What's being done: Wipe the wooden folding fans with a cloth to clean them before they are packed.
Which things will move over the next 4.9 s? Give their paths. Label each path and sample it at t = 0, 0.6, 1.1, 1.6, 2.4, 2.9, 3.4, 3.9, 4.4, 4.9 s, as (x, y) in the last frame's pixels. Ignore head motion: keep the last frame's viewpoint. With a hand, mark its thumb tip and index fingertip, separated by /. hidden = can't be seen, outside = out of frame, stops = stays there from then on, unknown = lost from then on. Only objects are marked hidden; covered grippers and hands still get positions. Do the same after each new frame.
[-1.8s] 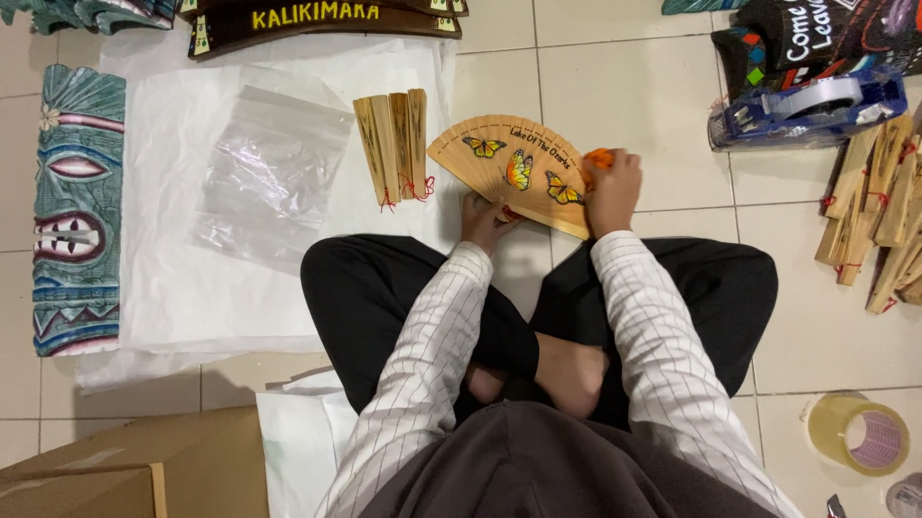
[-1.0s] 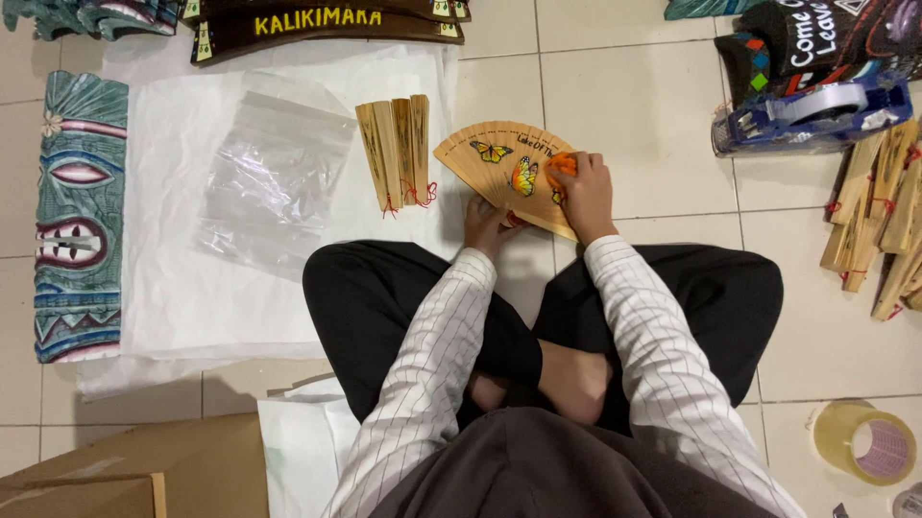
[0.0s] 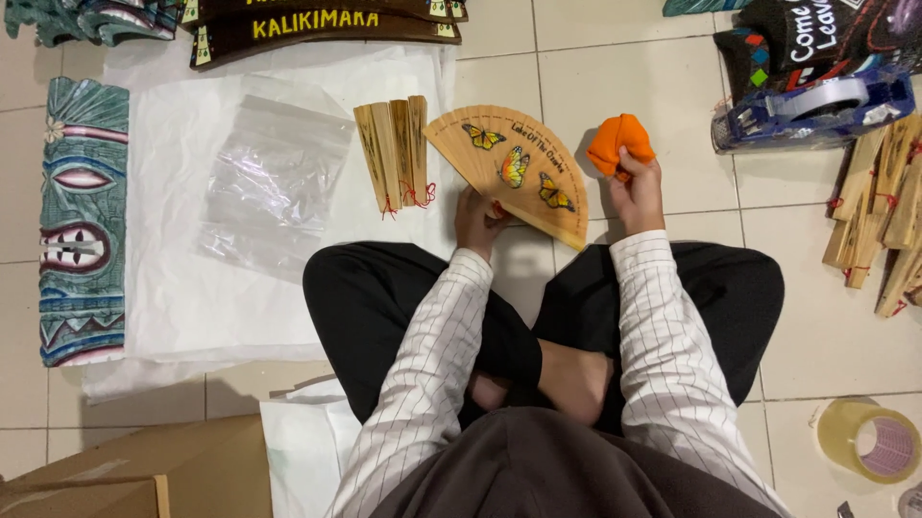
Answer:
wooden folding fan with butterflies: (513, 165) (526, 190) (528, 183) (532, 187) (530, 185) (530, 191) (530, 195) (530, 196) (533, 198) (536, 200)
orange cloth: (619, 145) (604, 186) (574, 202) (577, 195) (579, 196) (538, 192) (518, 199) (579, 182) (567, 181) (600, 174)
left hand: (501, 206)/(486, 183) (497, 187)/(490, 183) (514, 197)/(489, 176) (514, 202)/(491, 178) (495, 190)/(488, 183) (496, 197)/(488, 188) stops
right hand: (620, 142)/(630, 129) (600, 189)/(598, 169) (583, 221)/(566, 195) (586, 216)/(568, 190) (588, 214)/(575, 188) (544, 205)/(536, 201) (515, 206)/(510, 199) (579, 195)/(572, 177) (565, 192)/(553, 176) (594, 189)/(588, 175)

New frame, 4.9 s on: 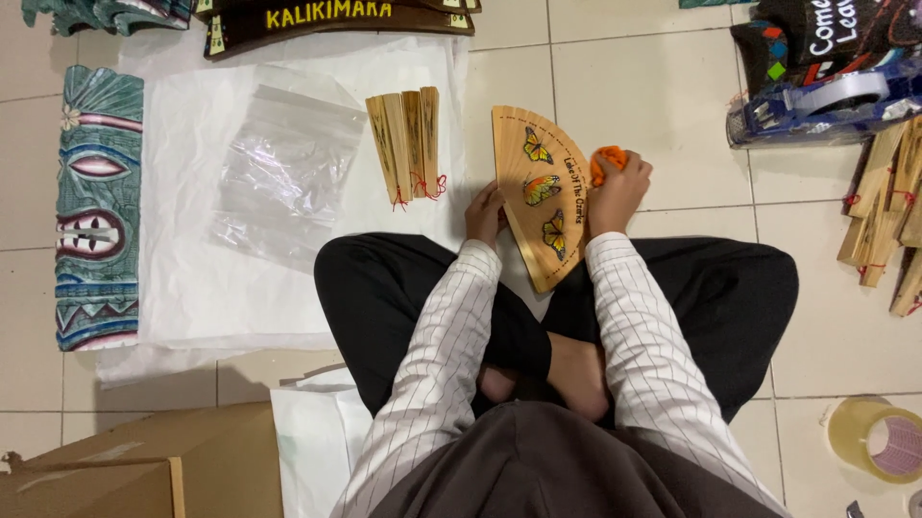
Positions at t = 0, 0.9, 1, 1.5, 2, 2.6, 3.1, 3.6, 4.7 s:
wooden folding fan with butterflies: (542, 190) (543, 189) (547, 191) (547, 193) (550, 197) (552, 199) (550, 197) (553, 200) (561, 198)
orange cloth: (606, 164) (576, 160) (545, 173) (596, 156) (571, 143) (550, 157) (543, 147) (530, 162) (567, 106)
left hand: (505, 190)/(499, 183) (509, 190)/(499, 183) (509, 190)/(501, 184) (512, 191)/(504, 186) (517, 191)/(507, 188) (516, 193)/(506, 188) (516, 193)/(507, 189) (518, 193)/(510, 188) (523, 194)/(516, 189)
right hand: (600, 179)/(594, 164) (576, 175)/(562, 155) (552, 182)/(534, 170) (594, 173)/(585, 151) (569, 151)/(563, 151) (552, 163)/(551, 168) (546, 160)/(545, 158) (532, 174)/(523, 167) (564, 115)/(564, 105)

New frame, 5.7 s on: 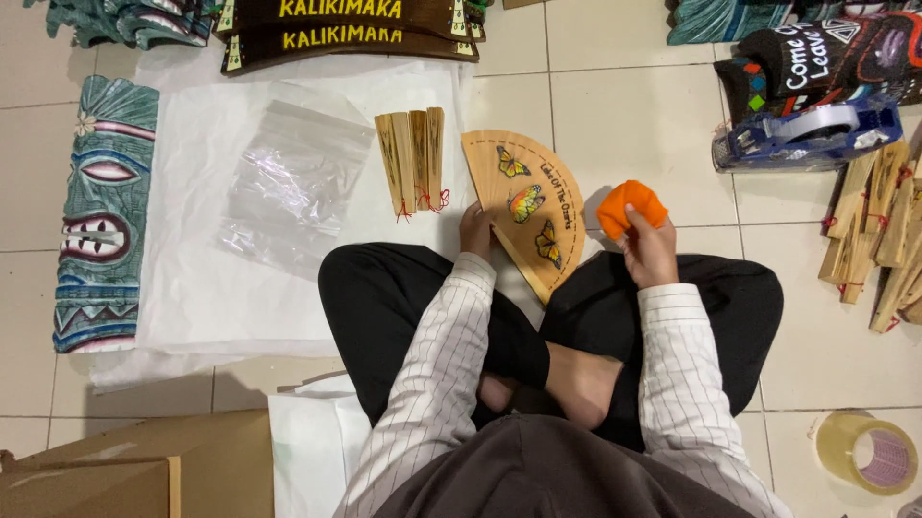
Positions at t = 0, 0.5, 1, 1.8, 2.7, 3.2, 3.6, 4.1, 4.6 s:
wooden folding fan with butterflies: (526, 203) (478, 175) (473, 162) (502, 162) (511, 181) (511, 183) (507, 183) (515, 189) (517, 189)
orange cloth: (631, 209) (541, 249) (564, 230) (603, 210) (528, 225) (568, 204) (583, 211) (528, 219) (581, 200)
left hand: (497, 205)/(487, 197) (451, 196)/(439, 191) (449, 188)/(453, 180) (494, 196)/(487, 184) (516, 213)/(509, 201) (508, 219)/(501, 203) (507, 219)/(497, 203) (515, 218)/(503, 200) (511, 218)/(499, 209)
right hand: (625, 202)/(633, 196) (536, 249)/(532, 226) (556, 222)/(556, 221) (597, 198)/(598, 201) (534, 238)/(521, 222) (578, 223)/(561, 193) (587, 220)/(574, 212) (544, 216)/(533, 203) (577, 208)/(569, 190)

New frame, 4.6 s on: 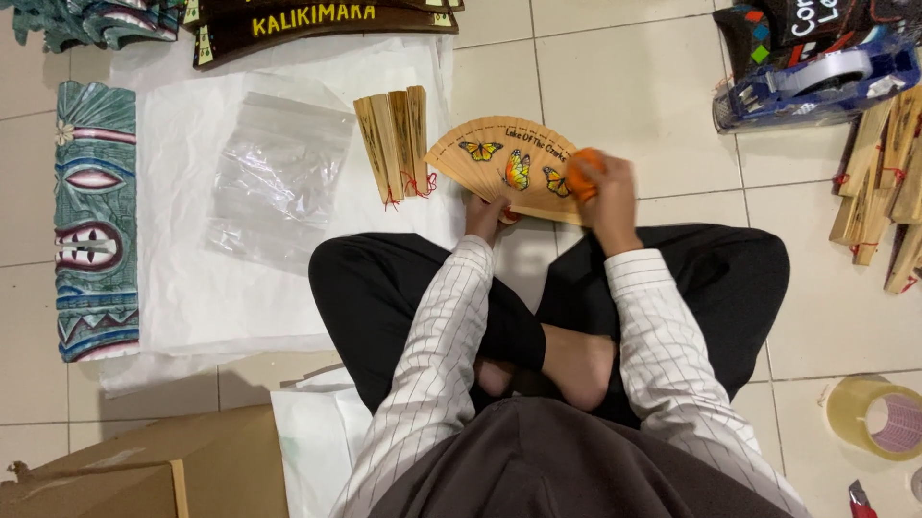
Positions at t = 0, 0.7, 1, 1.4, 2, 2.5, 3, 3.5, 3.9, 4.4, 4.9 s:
wooden folding fan with butterflies: (516, 167) (518, 168) (519, 168) (513, 151) (522, 154) (502, 144) (480, 137) (488, 138) (474, 137) (518, 159) (504, 162)
orange cloth: (583, 174) (603, 173) (650, 150) (672, 146) (622, 162) (627, 160) (630, 164) (615, 172) (613, 184) (615, 157) (600, 176)
left hand: (511, 198)/(499, 189) (510, 197)/(500, 190) (513, 197)/(501, 189) (505, 189)/(490, 175) (510, 192)/(496, 174) (499, 184)/(482, 168) (482, 180)/(462, 167) (491, 179)/(471, 168) (477, 177)/(457, 168) (496, 186)/(483, 171) (484, 178)/(473, 167)
right hand: (579, 183)/(570, 165) (606, 197)/(605, 161) (646, 149)/(652, 138) (680, 130)/(672, 123) (606, 171)/(617, 142) (607, 166)/(614, 154) (616, 153)/(614, 151) (590, 165)/(596, 167) (597, 168)/(600, 172) (602, 156)/(601, 155) (574, 169)/(595, 161)

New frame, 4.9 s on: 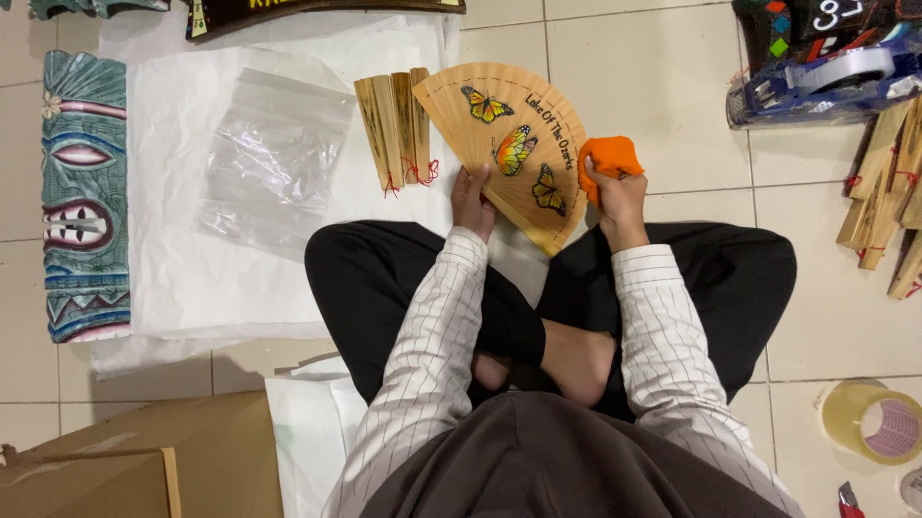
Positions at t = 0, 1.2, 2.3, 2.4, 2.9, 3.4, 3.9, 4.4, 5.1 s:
wooden folding fan with butterflies: (510, 147) (538, 157) (555, 127) (555, 121) (516, 143) (509, 141) (450, 135) (468, 140) (483, 135)
orange cloth: (608, 164) (542, 174) (639, 142) (643, 140) (609, 130) (620, 121) (652, 136) (640, 168) (556, 180)
left hand: (490, 162)/(478, 151) (510, 172)/(498, 156) (488, 188)/(466, 139) (467, 175)/(465, 146) (506, 184)/(498, 169) (506, 192)/(505, 183) (475, 179)/(465, 165) (482, 185)/(472, 171) (498, 192)/(489, 174)
right hand: (582, 156)/(603, 149) (552, 170)/(536, 160) (599, 149)/(598, 139) (598, 151)/(598, 139) (591, 151)/(590, 146) (611, 132)/(621, 124) (679, 130)/(678, 114) (645, 155)/(649, 146) (573, 184)/(561, 167)

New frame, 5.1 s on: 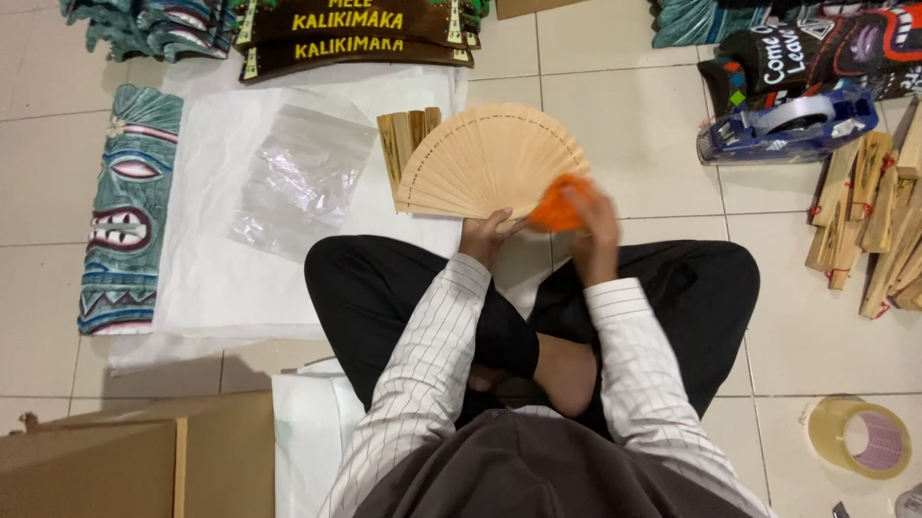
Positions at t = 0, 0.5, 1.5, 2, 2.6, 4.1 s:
wooden folding fan with butterflies: (493, 163) (479, 162) (491, 160) (489, 167) (523, 178) (526, 197)
orange cloth: (560, 203) (590, 189) (619, 188) (556, 209) (640, 182) (532, 229)
left hand: (507, 216)/(499, 199) (501, 217)/(493, 197) (506, 212)/(499, 199) (504, 216)/(497, 205) (526, 228)/(517, 208) (530, 223)/(521, 218)
right hand: (576, 207)/(565, 191) (602, 198)/(589, 177) (621, 211)/(630, 171) (573, 217)/(548, 195) (621, 177)/(618, 184) (552, 241)/(533, 220)

